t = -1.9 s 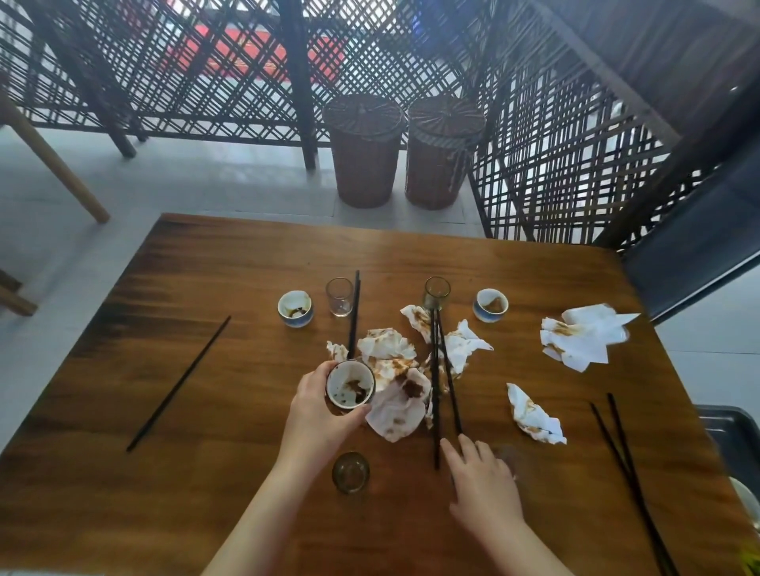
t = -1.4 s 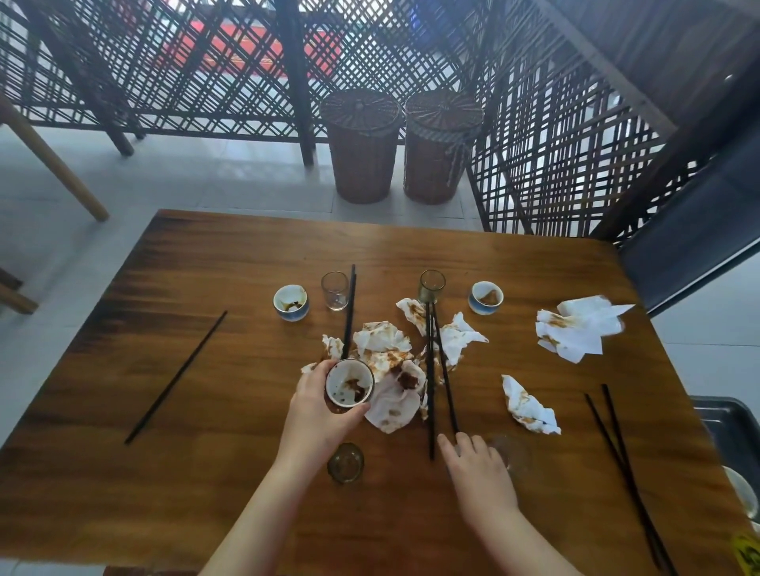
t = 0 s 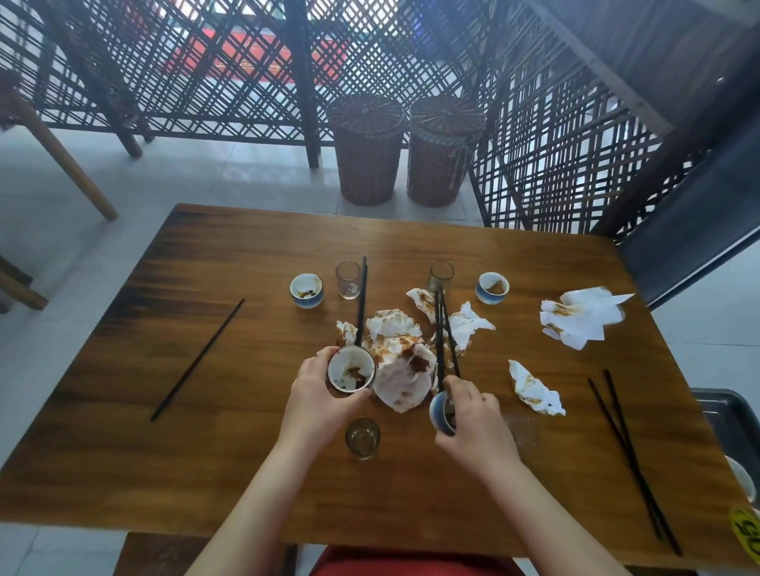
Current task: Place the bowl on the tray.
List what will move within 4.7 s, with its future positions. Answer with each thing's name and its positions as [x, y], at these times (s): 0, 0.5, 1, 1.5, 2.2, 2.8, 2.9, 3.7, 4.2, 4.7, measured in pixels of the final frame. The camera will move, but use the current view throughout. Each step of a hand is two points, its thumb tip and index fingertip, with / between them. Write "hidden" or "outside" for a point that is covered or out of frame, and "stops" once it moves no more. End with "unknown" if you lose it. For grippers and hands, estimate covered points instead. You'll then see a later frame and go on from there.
small white and blue bowl with sauce streaks: [350, 369] [353, 368] [415, 374] [637, 471] outside outside outside outside outside outside
small white and blue bowl with dark scraps: [444, 413] [435, 374] [493, 381] [739, 503] outside outside outside outside outside outside
left hand: [372, 387]/[337, 344] [375, 388]/[342, 341] [433, 396]/[402, 338] [644, 498]/[606, 415] outside outside outside outside outside outside/[719, 551]
right hand: [436, 423]/[446, 368] [416, 391]/[435, 337] [467, 393]/[492, 342] [683, 499]/[727, 443] outside outside outside outside outside outside

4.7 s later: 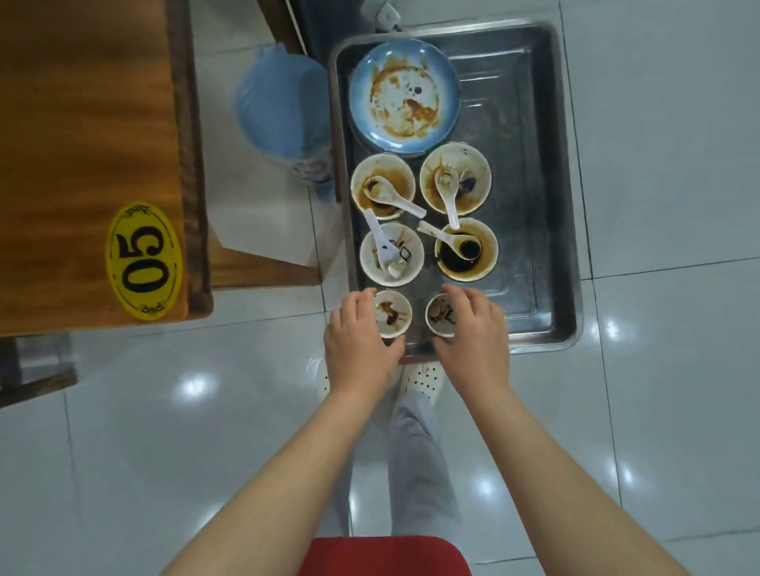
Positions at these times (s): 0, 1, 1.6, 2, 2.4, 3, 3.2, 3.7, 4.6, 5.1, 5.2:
small white and blue bowl with sauce streaks: [391, 314] [390, 313] [396, 340] [396, 340] hidden hidden hidden hidden hidden hidden hidden
small white and blue bowl with dark scraps: [444, 315] [432, 309] [444, 335] [444, 335] hidden hidden hidden hidden hidden hidden hidden
left hand: [402, 332]/[370, 287] [403, 333]/[368, 288] [393, 275]/[353, 215] unknown
right hand: [439, 337]/[447, 287] [419, 333]/[439, 290] [473, 269]/[490, 217] unknown

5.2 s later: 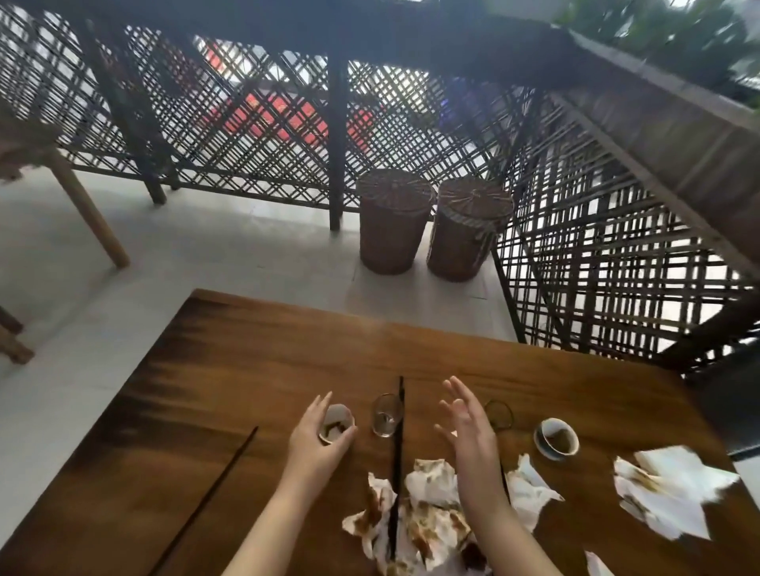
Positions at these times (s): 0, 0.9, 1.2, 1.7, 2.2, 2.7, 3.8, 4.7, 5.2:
small white and blue bowl with a curved sauce stain: [336, 424] [337, 424] [350, 420] [384, 435] [437, 441] [455, 438] [479, 475] [460, 545] outside
small white and blue bowl with brown residue: [556, 439] [556, 439] [556, 439] [556, 439] [551, 435] [542, 441] [551, 458] [568, 523] outside
left hand: [356, 427]/[332, 392] [351, 435]/[328, 394] [367, 429]/[341, 385] [409, 448]/[376, 392] [472, 459]/[438, 401] [489, 449]/[460, 397] [525, 498]/[473, 429] outside/[457, 501] outside
right hand: [454, 398]/[446, 375] [462, 389]/[456, 378] [467, 408]/[462, 385] [515, 443]/[511, 421] [578, 452]/[590, 432] [551, 443]/[574, 416] [580, 489]/[602, 434] outside/[633, 536] outside

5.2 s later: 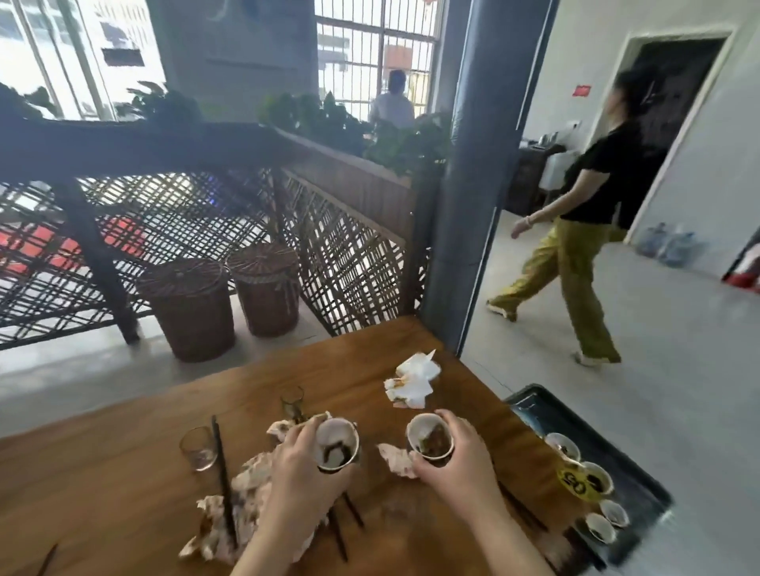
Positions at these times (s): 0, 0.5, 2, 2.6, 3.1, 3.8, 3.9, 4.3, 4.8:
small white and blue bowl with a curved sauce stain: [335, 444] [556, 476] [716, 405] [701, 448] [658, 493] [646, 505] [645, 505] [645, 509] [656, 510]
small white and blue bowl with brown residue: [430, 438] [662, 501] outside [736, 451] [673, 489] [657, 501] [657, 500] [658, 502] [672, 500]
left hand: [358, 457]/[325, 411] [575, 497]/[531, 431] [732, 424]/[698, 383] [719, 462]/[681, 436] [671, 502]/[636, 480] [659, 515]/[626, 492] [657, 516]/[625, 492] [659, 526]/[626, 499] [655, 476]/[633, 469]
right hand: [404, 450]/[430, 405] [636, 512]/[653, 466] outside [737, 466]/[727, 439] [678, 502]/[664, 475] [664, 514]/[649, 486] [663, 514]/[648, 485] [664, 516]/[648, 487] [673, 468]/[662, 454]

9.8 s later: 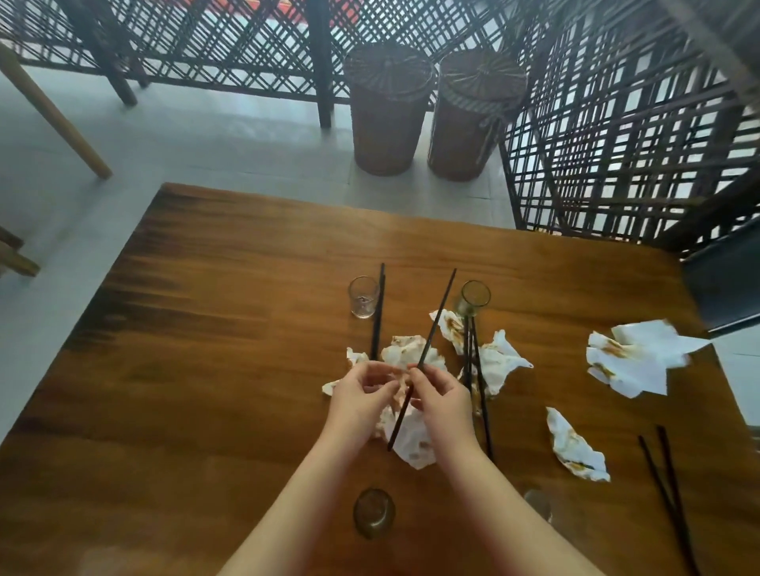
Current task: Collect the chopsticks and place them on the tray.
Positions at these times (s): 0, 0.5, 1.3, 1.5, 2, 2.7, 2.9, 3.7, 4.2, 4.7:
black chopstick: [422, 359] [449, 357] [436, 357] [428, 361] [445, 361] [433, 352] [426, 376] [532, 420] [556, 412] [522, 412]
black chopstick: [378, 323] [377, 328] [433, 353] [439, 351] [447, 361] [433, 353] [426, 375] [531, 419] [554, 412] [520, 411]
black chopstick: [379, 323] [379, 323] [379, 323] [379, 323] [380, 329] [416, 351] [419, 373] [531, 419] [557, 412] [522, 409]
pair of black chopsticks: [467, 362] [467, 362] [467, 362] [467, 362] [467, 362] [467, 362] [467, 362] [467, 362] [466, 404] [508, 420]
left hand: [397, 379]/[393, 368] [376, 341]/[365, 343] [424, 369]/[424, 371] [424, 383]/[427, 385] [385, 344]/[379, 348] [418, 354]/[418, 352] [420, 385]/[422, 382] [478, 416]/[463, 405] [483, 421]/[466, 420] [533, 435]/[536, 443]
right hand: [411, 371]/[407, 365] [443, 361]/[446, 352] [431, 365]/[432, 354] [432, 366]/[435, 359] [439, 367]/[440, 357] [425, 365]/[426, 354] [421, 388]/[413, 376] [540, 428]/[532, 423] [571, 420]/[569, 414] [534, 418]/[527, 416]

